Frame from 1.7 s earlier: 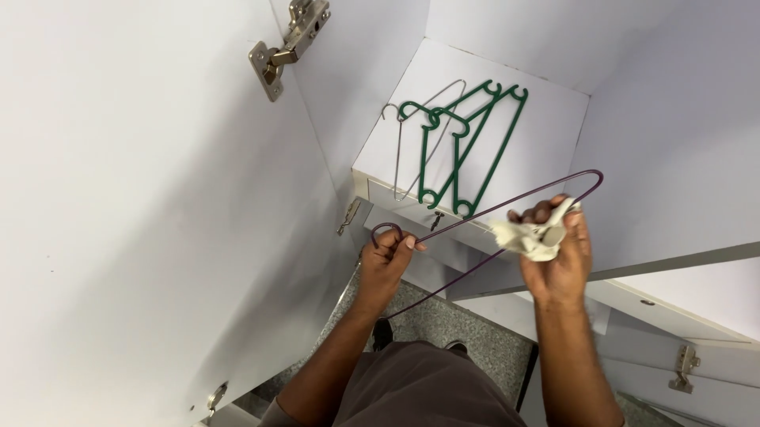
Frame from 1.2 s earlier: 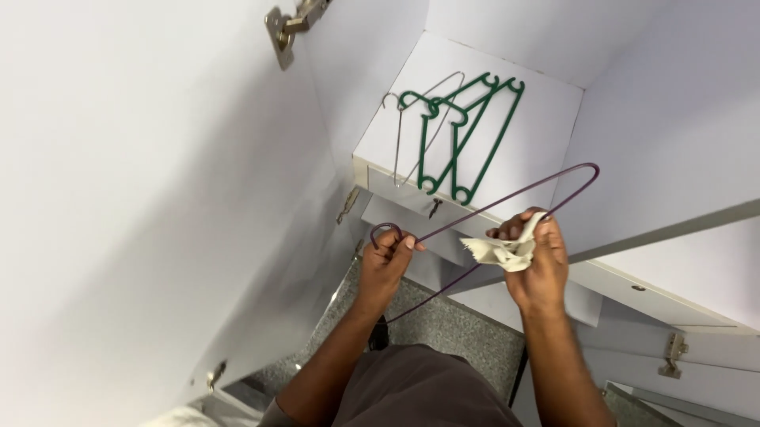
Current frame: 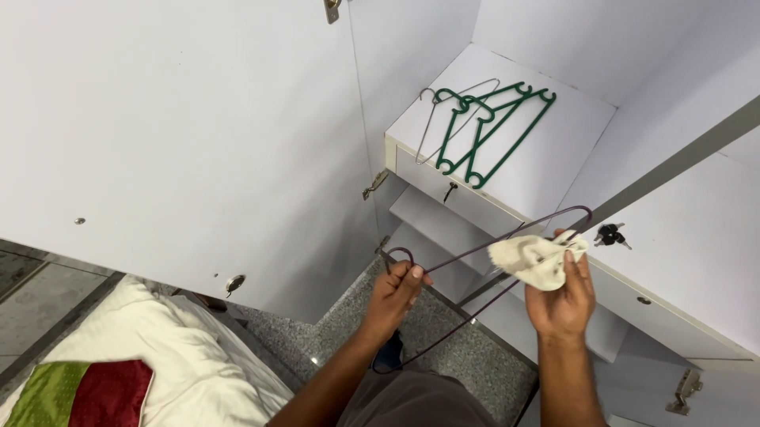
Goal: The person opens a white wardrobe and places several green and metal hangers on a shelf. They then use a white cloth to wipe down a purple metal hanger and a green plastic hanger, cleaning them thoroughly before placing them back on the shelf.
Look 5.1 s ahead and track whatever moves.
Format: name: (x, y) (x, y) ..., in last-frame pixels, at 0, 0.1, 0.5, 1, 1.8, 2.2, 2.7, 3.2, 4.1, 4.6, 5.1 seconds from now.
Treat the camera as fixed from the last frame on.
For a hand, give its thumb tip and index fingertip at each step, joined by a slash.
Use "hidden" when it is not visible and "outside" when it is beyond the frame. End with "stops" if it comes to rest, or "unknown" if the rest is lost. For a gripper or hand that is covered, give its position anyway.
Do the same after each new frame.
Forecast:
purple metal hanger: (481, 279) (476, 274) (490, 264) (479, 248) (481, 241) (513, 245) (494, 260) (494, 258) (425, 255) (430, 274) (441, 288)
white cloth: (537, 259) (514, 271) (530, 262) (498, 283) (465, 304) (489, 274) (472, 290) (469, 292) (411, 286) (424, 285) (440, 293)
white wardrobe door: (196, 142) (196, 142) (196, 142) (196, 142) (196, 142) (196, 142) (196, 142) (196, 142) (196, 142) (230, 148) (313, 134)
left hand: (417, 269)/(426, 286) (413, 266)/(423, 283) (425, 257)/(433, 275) (453, 292)/(444, 286) (487, 255)/(492, 256) (427, 271)/(433, 277) (392, 267)/(411, 265) (399, 268)/(407, 275) (305, 237)/(309, 230) (163, 205)/(79, 219) (272, 245)/(216, 257)
right hand: (563, 256)/(555, 237) (540, 265)/(535, 252) (557, 255)/(552, 245) (508, 273)/(503, 257) (466, 290)/(464, 266) (499, 279)/(481, 269) (474, 295)/(457, 289) (473, 291)/(462, 274) (411, 286)/(404, 279) (426, 286)/(420, 279) (439, 287)/(433, 279)

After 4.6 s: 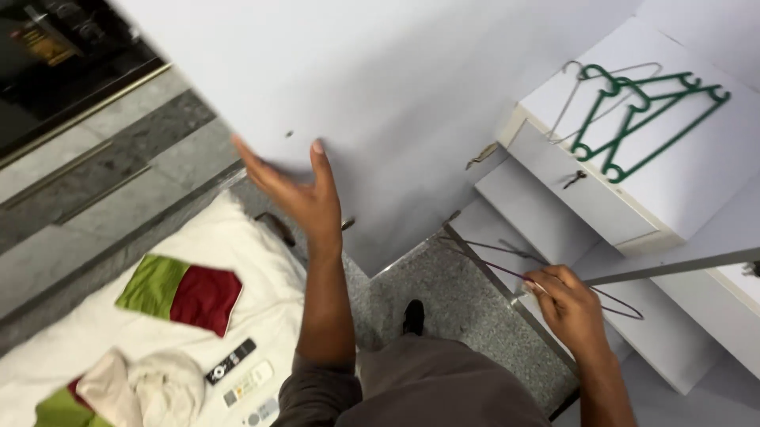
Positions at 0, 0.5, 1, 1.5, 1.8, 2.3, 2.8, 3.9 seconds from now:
purple metal hanger: (540, 279) (550, 296) (548, 304) (572, 341) (590, 361) (603, 342) (595, 304) (606, 318)
white cloth: (530, 288) (548, 302) (551, 302) (572, 328) (584, 330) (642, 321) (617, 330) (630, 325)
white wardrobe door: (350, 101) (448, 103) (423, 129) (383, 139) stops
left hand: (315, 148)/(239, 145) (400, 211)/(351, 211) (425, 228)/(372, 218) (546, 344)/(547, 332) (571, 370)/(578, 377) (551, 309)/(545, 313) (555, 313)/(558, 292) (563, 326)/(588, 280)
right hand: (532, 290)/(526, 281) (548, 295)/(543, 285) (550, 297)/(547, 289) (580, 334)/(573, 318) (602, 345)/(598, 334) (627, 331)/(622, 325) (625, 353)/(625, 329) (641, 332)/(664, 336)

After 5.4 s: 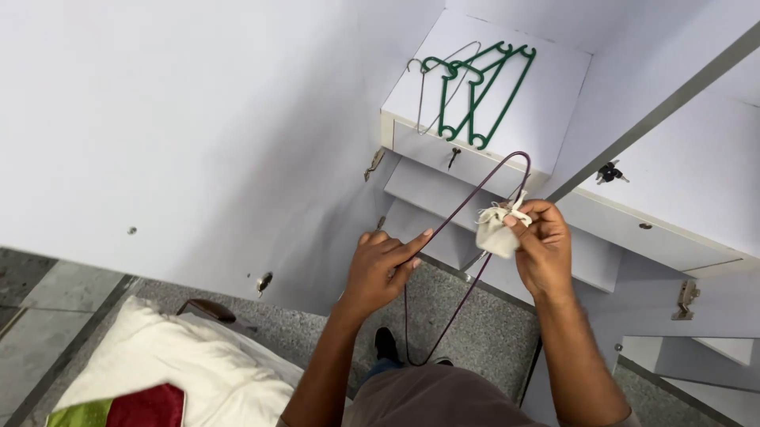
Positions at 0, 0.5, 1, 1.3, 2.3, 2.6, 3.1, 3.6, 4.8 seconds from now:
purple metal hanger: (457, 251) (443, 231) (443, 229) (431, 223) (399, 229) (400, 229) (418, 235) (427, 242) (396, 260)
white cloth: (500, 229) (507, 229) (538, 205) (539, 185) (464, 207) (478, 198) (472, 217) (449, 231) (425, 221)
left hand: (420, 259)/(427, 228) (387, 215)/(392, 217) (385, 215)/(390, 228) (379, 209)/(382, 222) (369, 208)/(365, 223) (371, 210)/(365, 224) (393, 214)/(384, 224) (411, 220)/(408, 222) (428, 254)/(419, 254)
right hand: (512, 219)/(519, 212) (517, 213)/(522, 209) (551, 194)/(565, 182) (547, 181)/(556, 170) (460, 219)/(456, 191) (492, 213)/(471, 193) (477, 223)/(470, 203) (451, 233)/(447, 215) (433, 235)/(427, 218)

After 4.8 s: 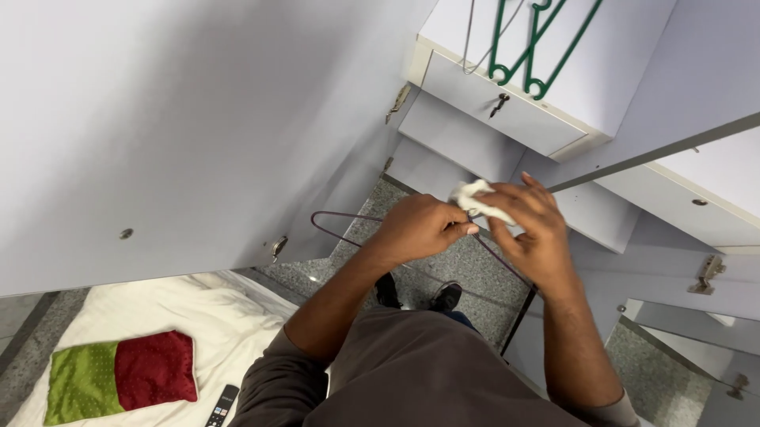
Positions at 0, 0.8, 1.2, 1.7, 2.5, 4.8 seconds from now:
purple metal hanger: (439, 240) (517, 185) (575, 130) (654, 131) (699, 176) hidden
white cloth: (479, 200) (509, 300) (454, 304) (518, 301) (602, 346) hidden
left hand: (476, 235)/(463, 232) (488, 167)/(491, 167) (501, 136)/(527, 124) (614, 134)/(641, 107) (652, 243)/(693, 231) (521, 155)/(517, 143)
right hand: (485, 216)/(483, 197) (512, 269)/(510, 244) (448, 275)/(458, 254) (512, 274)/(552, 233) (672, 332)/(657, 322) unknown

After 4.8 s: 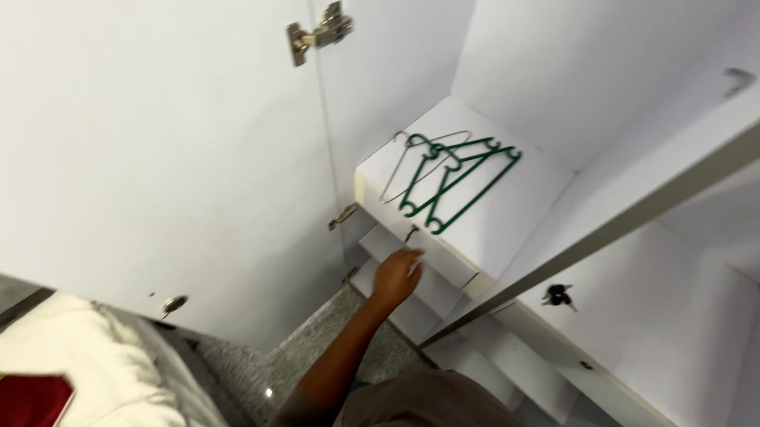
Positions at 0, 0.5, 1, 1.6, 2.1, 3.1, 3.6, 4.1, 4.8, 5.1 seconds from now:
white cloth: hidden hidden hidden (349, 283) (369, 323) (350, 346) (336, 358) (346, 351) (322, 358) (325, 352)
green plastic hanger: (468, 184) (468, 182) (458, 187) (366, 188) (356, 251) (358, 270) (358, 252) (368, 285) (349, 282) (322, 292)
left hand: (421, 263)/(421, 251) (443, 218)/(434, 208) (420, 219)/(418, 206) (325, 266)/(328, 248) (321, 334)/(319, 304) (322, 354)/(313, 313) (344, 359)/(335, 310) (341, 375)/(370, 346) (315, 382)/(338, 354) (306, 382)/(306, 369)

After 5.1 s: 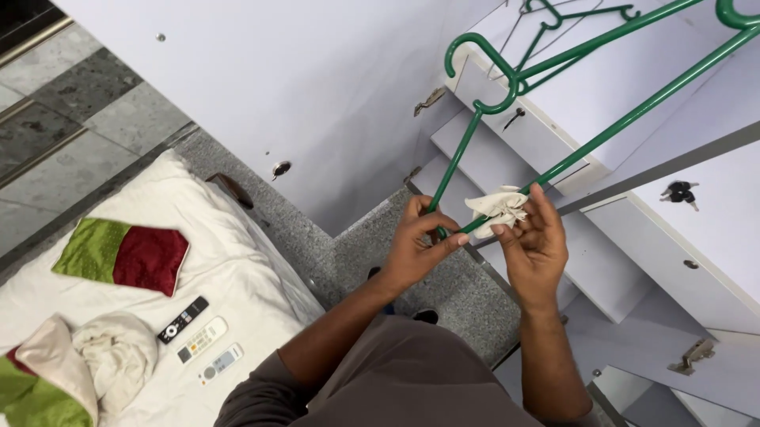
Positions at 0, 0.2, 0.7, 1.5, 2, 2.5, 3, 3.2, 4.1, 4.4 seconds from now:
white cloth: (499, 210) (487, 210) (478, 170) (502, 135) (505, 121) (501, 133) (493, 130) (483, 141) (494, 138) (504, 144)
green plastic hanger: (564, 119) (561, 119) (518, 72) (557, 86) (551, 75) (534, 81) (517, 74) (512, 76) (528, 103) (558, 135)
left hand: (464, 242)/(459, 232) (459, 239)/(451, 230) (442, 204)/(424, 152) (441, 192)/(445, 184) (438, 188)/(441, 181) (436, 190)/(440, 180) (433, 190)/(437, 174) (434, 194)/(439, 174) (460, 218)/(465, 182) (455, 189)/(496, 208)
right hand: (497, 228)/(519, 197) (489, 223)/(502, 197) (477, 180)/(477, 165) (493, 153)/(502, 137) (492, 149)/(489, 132) (497, 152)/(511, 137) (494, 154)/(508, 143) (485, 163)/(501, 153) (498, 159)/(517, 141) (506, 168)/(520, 147)

